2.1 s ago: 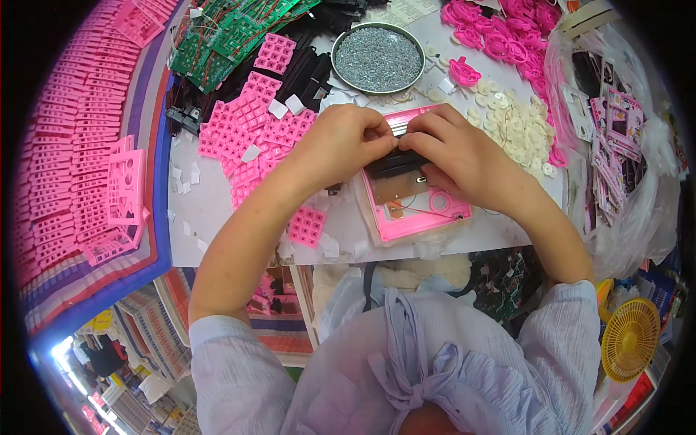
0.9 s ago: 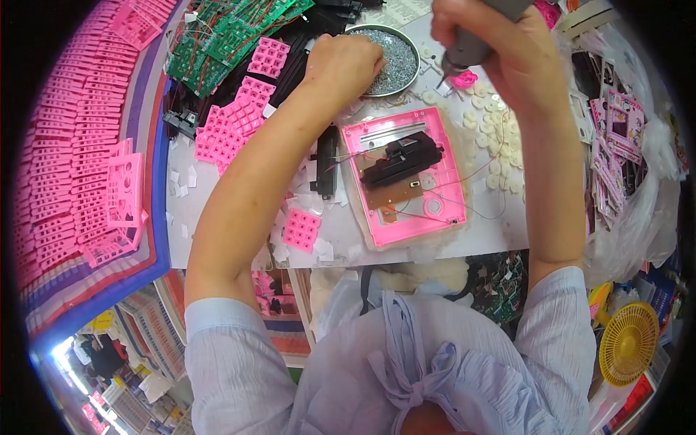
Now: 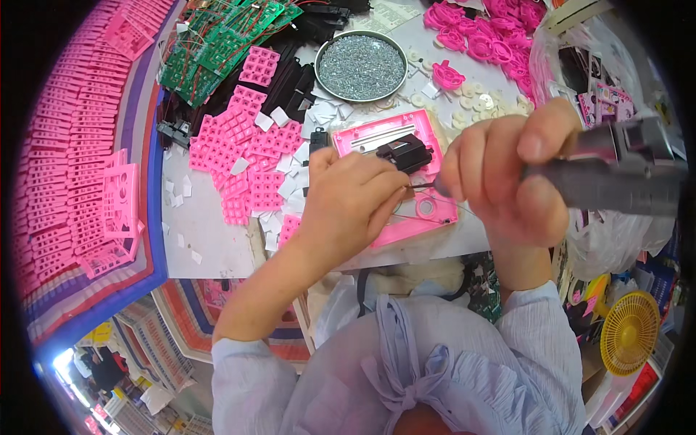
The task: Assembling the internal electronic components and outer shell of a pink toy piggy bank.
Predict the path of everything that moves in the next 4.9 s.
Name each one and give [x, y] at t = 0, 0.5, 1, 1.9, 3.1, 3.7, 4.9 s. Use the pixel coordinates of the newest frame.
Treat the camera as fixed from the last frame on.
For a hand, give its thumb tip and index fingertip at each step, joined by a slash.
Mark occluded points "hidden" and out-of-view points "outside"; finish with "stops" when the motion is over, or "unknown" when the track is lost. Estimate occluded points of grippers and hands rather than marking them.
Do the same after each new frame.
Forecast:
black plastic roller module: [402, 154] [395, 161] [379, 180] [387, 181] [378, 135] [380, 130] [388, 126]
grey electric screwdriver: [593, 179] [572, 180] [527, 137] [514, 37] stops
left hand: [399, 189]/[402, 185] [395, 197]/[384, 177] [381, 200]/[368, 167] [382, 203]/[368, 175] [377, 186]/[351, 133] [370, 185]/[347, 131] [370, 189]/[368, 135]
right hand: [537, 186]/[526, 125] [499, 208]/[496, 142] [394, 155]/[407, 117] [402, 208]/[377, 104] [416, 147]/[389, 124] [415, 142]/[392, 123] [431, 175]/[413, 156]

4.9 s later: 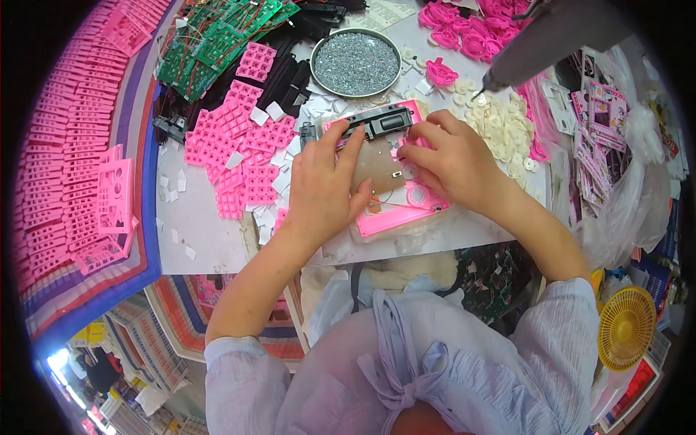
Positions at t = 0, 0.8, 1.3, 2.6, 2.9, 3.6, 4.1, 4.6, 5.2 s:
pink piggy bank door panel with electronics: [391, 174] [391, 174] [391, 174] [391, 174] [344, 204] hidden hidden hidden hidden
black plastic roller module: [381, 122] [378, 121] [378, 121] [389, 122] [303, 160] hidden hidden hidden hidden
grey electric screwdriver: [549, 38] [402, 8] [584, 105] [454, 30] outside stops
dark pink plastic knob: hidden hidden hidden hidden [476, 38] [407, 170] [407, 165] [409, 172] [409, 172]
pink piggy bank door panel: [115, 197] [115, 197] [115, 197] [115, 197] [115, 197] [115, 197] [115, 197] [110, 195] [108, 183]
printed Hello Kitty face card: [558, 105] [558, 105] [558, 105] [558, 105] [558, 105] [558, 105] [558, 105] [567, 109] [576, 113]
left hand: [363, 184]/[361, 130] [361, 66]/[349, 65] [398, 157]/[403, 149] [390, 134]/[384, 105] [306, 181]/[305, 135] [392, 226]/[396, 185] [405, 227]/[409, 184] [136, 162]/[106, 160] [88, 203]/[80, 193]
right hand: [423, 169]/[405, 151] [403, 2]/outside [503, 101]/[490, 50] [379, 71]/[387, 56] [473, 31]/[473, 13] [419, 197]/[417, 184] [420, 161]/[425, 157] [478, 161]/[480, 147] [574, 120]/[577, 111]

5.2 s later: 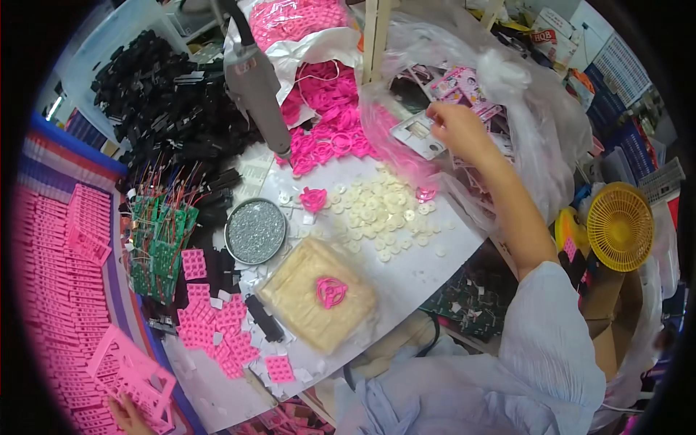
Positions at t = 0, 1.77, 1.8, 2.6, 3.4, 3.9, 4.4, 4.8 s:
pink piggy bank door panel: [133, 378] [274, 304] [274, 304] [262, 312] [261, 314] [264, 308] [259, 317] [254, 289]
printed Hello Kitty face card: [420, 135] [272, 321] [273, 321] [271, 325] [262, 328] [260, 328] [258, 335] [254, 305]
left hand: [122, 395]/[111, 389] [296, 329]/[231, 315] [296, 330]/[233, 315] [229, 329]/[236, 325] [215, 327]/[229, 317] [216, 326]/[226, 311] [192, 326]/[214, 306] [235, 336]/[242, 312]
right hand: [428, 138]/[426, 126] [308, 333]/[288, 287] [309, 334]/[288, 287] [330, 339]/[297, 304] [329, 348]/[296, 307] [329, 355]/[300, 324] [324, 350]/[303, 327] [318, 313]/[299, 292]

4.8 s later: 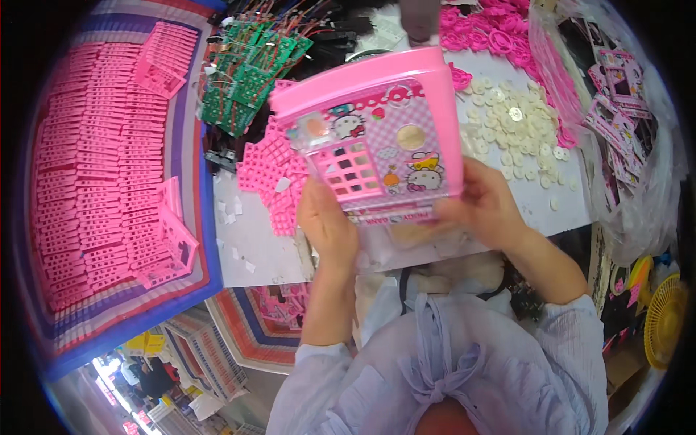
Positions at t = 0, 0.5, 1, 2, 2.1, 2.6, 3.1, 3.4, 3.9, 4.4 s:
grey electric screwdriver: [420, 18] [420, 18] [420, 18] [420, 18] [420, 18] [420, 18] [420, 18] [420, 18] [467, 38] [536, 82]
pink piggy bank door panel: [372, 136] [429, 183] [419, 176] [409, 180] stops
small white plastic disc: hidden hidden hidden [490, 146] [487, 148] [438, 211] [430, 177] [433, 178] [430, 187] [430, 187]
left hand: [319, 183]/[337, 159] [366, 189]/[380, 172] [387, 197]/[404, 172] [408, 224]/[421, 209] [420, 223]/[428, 208] [433, 232]/[429, 232] [390, 186]/[387, 188] [380, 87]/[374, 86] [370, 83]/[370, 81] [427, 190]/[422, 182]
right hand: [437, 198]/[422, 164] [462, 175]/[438, 140] [459, 175]/[439, 139] [491, 162]/[494, 152] [486, 164]/[490, 155] [452, 215]/[451, 204] [437, 180]/[436, 171] [439, 180]/[441, 171] [453, 46]/[455, 18] [475, 116]/[440, 70]

